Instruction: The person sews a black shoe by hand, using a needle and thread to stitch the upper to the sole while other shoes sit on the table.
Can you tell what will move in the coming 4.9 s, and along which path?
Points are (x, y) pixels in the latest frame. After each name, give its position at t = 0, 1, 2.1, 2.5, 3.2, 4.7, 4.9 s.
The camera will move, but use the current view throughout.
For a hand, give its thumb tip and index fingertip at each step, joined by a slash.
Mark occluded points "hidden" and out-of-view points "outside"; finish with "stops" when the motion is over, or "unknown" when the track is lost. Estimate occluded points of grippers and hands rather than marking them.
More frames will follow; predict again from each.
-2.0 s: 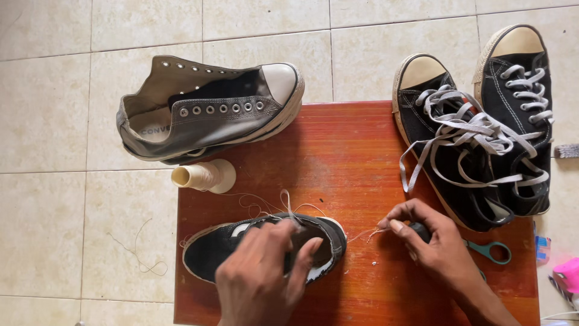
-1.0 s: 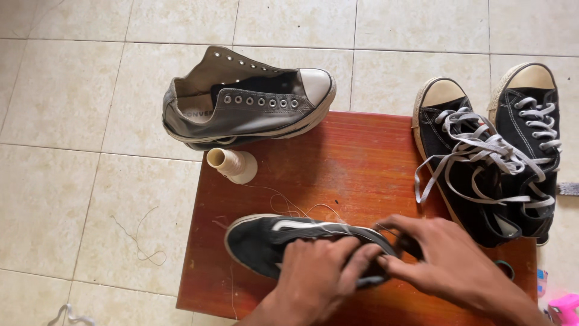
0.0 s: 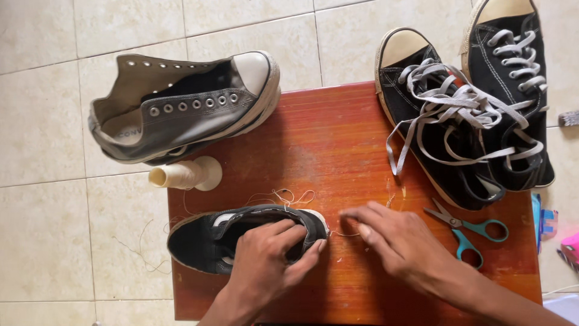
dark-handled stitching awl: (358, 225) (363, 239) stops
left hand: (322, 240)/(297, 251) (306, 226)/(296, 239) (309, 227)/(294, 238) (307, 227)/(296, 236) (308, 229)/(297, 237) (302, 231)/(290, 240) (303, 232)/(290, 239)
right hand: (359, 229)/(341, 217) (349, 243)/(342, 230) stops

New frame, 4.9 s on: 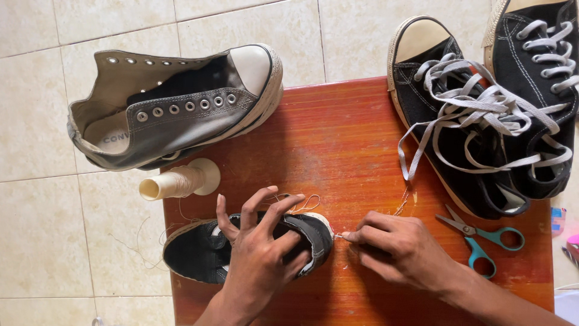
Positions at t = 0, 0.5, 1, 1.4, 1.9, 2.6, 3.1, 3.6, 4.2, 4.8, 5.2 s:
black sneaker with white side stripe: (248, 248) (248, 248) (247, 246) (247, 245) (241, 243) (240, 243) (240, 246) (239, 246) (237, 247) (236, 251) (237, 256)
dark-handled stitching awl: (370, 247) (369, 249) (366, 246) (360, 246) (352, 248) (351, 249) (350, 247) (348, 247) (346, 246) (344, 245) (340, 251)
cream sewing thread: (340, 236) (340, 237) (339, 236) (339, 238) (313, 207) stops
left hand: (308, 240)/(295, 247) (310, 238)/(298, 248) (310, 241)/(294, 249) (314, 246)/(307, 244) (311, 241)/(301, 245) (319, 239)/(314, 244) (323, 241)/(317, 245) (323, 241)/(319, 242) (322, 242)/(317, 241) (316, 244)/(313, 246) (311, 247)/(315, 237)
right hand: (355, 250)/(348, 239) (356, 250)/(350, 241) (350, 247)/(352, 240) (345, 243)/(353, 241) (339, 244)/(345, 242) (333, 244)/(351, 246) (331, 243)/(345, 245) (330, 241)/(346, 247) (330, 243)/(345, 244) (328, 243)/(337, 242) (327, 245)/(336, 245)

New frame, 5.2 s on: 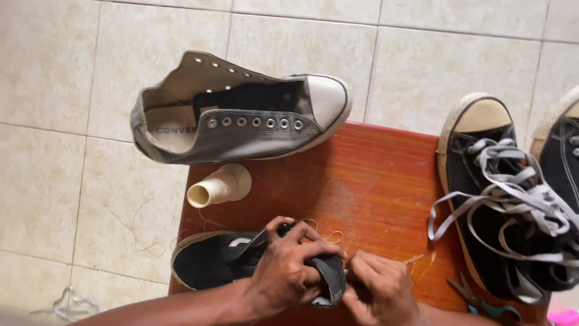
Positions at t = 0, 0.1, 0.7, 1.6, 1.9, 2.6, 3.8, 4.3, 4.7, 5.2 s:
black sneaker with white side stripe: (258, 265) (258, 262) (250, 274) (279, 256) (276, 257) (275, 257) (265, 265) (267, 288) (268, 269) (268, 271)
dark-handled stitching awl: (360, 287) (360, 283) (371, 290) (381, 281) (381, 280) (377, 281) (377, 290) (375, 301) (377, 304) (374, 300)
cream sewing thread: (333, 237) (333, 237) (318, 246) (347, 235) (344, 235) (344, 234) (326, 230) (314, 252) (302, 232) (299, 230)
left hand: (332, 275)/(339, 267) (335, 272)/(336, 271) (314, 295)/(290, 300) (321, 283)/(314, 293) (318, 284)/(311, 297) (318, 281)/(314, 291) (313, 295)/(301, 299) outside/(334, 325) (316, 286)/(302, 288) (323, 286)/(308, 290)
right hand: (348, 278)/(356, 280) (348, 276)/(359, 281) (353, 287)/(354, 279) (366, 276)/(370, 269) (366, 273)/(369, 270) (362, 275)/(364, 272) (361, 283)/(363, 276) (355, 297)/(358, 295) (356, 295)/(361, 298) (359, 294)/(364, 296)

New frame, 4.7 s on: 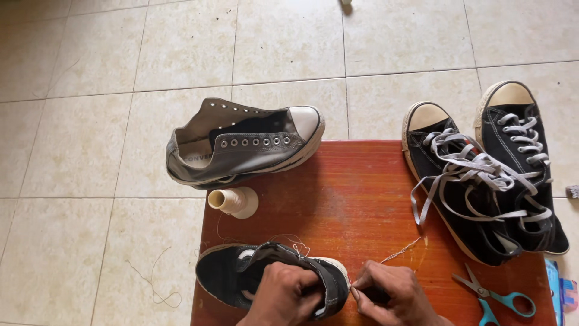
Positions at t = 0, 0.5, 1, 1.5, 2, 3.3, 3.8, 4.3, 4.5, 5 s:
black sneaker with white side stripe: (271, 281) (271, 280) (271, 278) (269, 278) (267, 280) (262, 278) (261, 277) (267, 272) (270, 272) (271, 262)
dark-handled stitching awl: (374, 293) (372, 292) (371, 291) (368, 291) (368, 290) (360, 296) (360, 294) (369, 283) (372, 280) (381, 277)
cream sewing thread: (301, 250) (298, 247) (297, 248) (295, 248) (292, 252) (295, 244) (292, 244) (293, 240) (296, 242) (299, 277)
left hand: (318, 292)/(305, 295) (324, 289)/(310, 293) (317, 292)/(306, 290) (320, 293)/(305, 287) (324, 291)/(308, 292) (324, 293)/(318, 288) (319, 299)/(315, 283) (311, 294)/(312, 271) (311, 291)/(311, 271) (296, 314)/(292, 316)
right hand: (353, 288)/(358, 290) (357, 289)/(361, 290) (356, 284)/(358, 285) (355, 285)/(356, 285) (351, 287)/(354, 287) (335, 288)/(349, 295) (344, 283)/(351, 294) (349, 274)/(353, 279) (354, 275)/(358, 277) (360, 269)/(365, 273)

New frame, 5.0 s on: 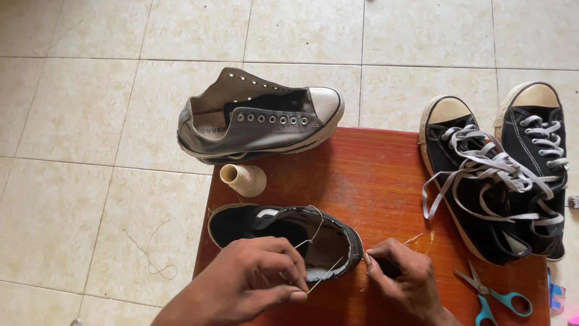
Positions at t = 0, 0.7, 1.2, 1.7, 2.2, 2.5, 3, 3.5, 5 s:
black sneaker with white side stripe: (285, 241) (300, 241) (307, 243) (305, 241) (305, 243) (298, 246) (260, 232) (293, 241) (288, 237)
dark-handled stitching awl: (386, 266) (407, 258) (412, 256) (411, 257) (407, 258) (406, 260) (397, 256) (396, 259) (384, 256)
cream sewing thread: (312, 258) (334, 213) (344, 212) (342, 209) (344, 212) (337, 216) (291, 209) (332, 212) (319, 210)
left hand: (308, 294)/(303, 296) (341, 259)/(339, 260) (348, 255)/(349, 259) (351, 249)/(349, 247) (344, 254)/(351, 260) (335, 257)/(338, 261) (306, 273)/(323, 275) (359, 254)/(350, 255) (333, 253)/(327, 245)
right hand: (366, 257)/(371, 261) (384, 257)/(391, 255) (389, 259)/(397, 253) (388, 258)/(397, 255) (385, 257)/(393, 257) (382, 258)/(392, 258) (369, 266)/(381, 259) (374, 258)/(380, 254) (373, 254)/(373, 247)

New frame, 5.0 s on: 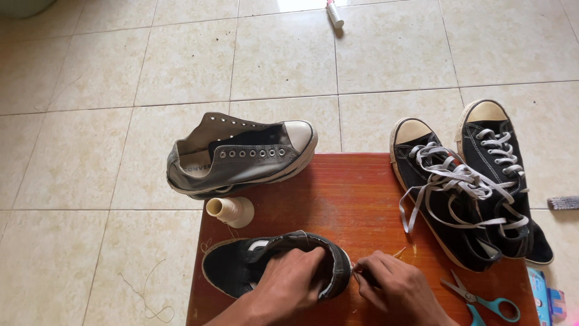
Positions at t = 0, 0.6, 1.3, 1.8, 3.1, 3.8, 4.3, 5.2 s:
black sneaker with white side stripe: (276, 266) (278, 269) (276, 270) (275, 269) (276, 267) (275, 267) (268, 267) (262, 265)
dark-handled stitching awl: (371, 277) (376, 281) (403, 283) (403, 298) (408, 281) (429, 280) (410, 279) (389, 280)
cream sewing thread: (304, 237) (357, 280) (369, 273) (367, 276) (369, 275) (376, 273) (364, 276) (349, 276)
left hand: (321, 279)/(315, 271) (320, 274)/(321, 271) (317, 278)/(310, 272) (321, 274)/(306, 282) (319, 265)/(303, 274) (320, 265)/(304, 274) (304, 269)/(279, 270) (296, 265)/(260, 265)
right hand: (361, 276)/(360, 268) (372, 278)/(371, 276) (369, 279)/(404, 282) (373, 307)/(392, 296) (389, 280)/(387, 292) (410, 277)/(410, 284) (379, 282)/(382, 272) (363, 280)/(370, 287)

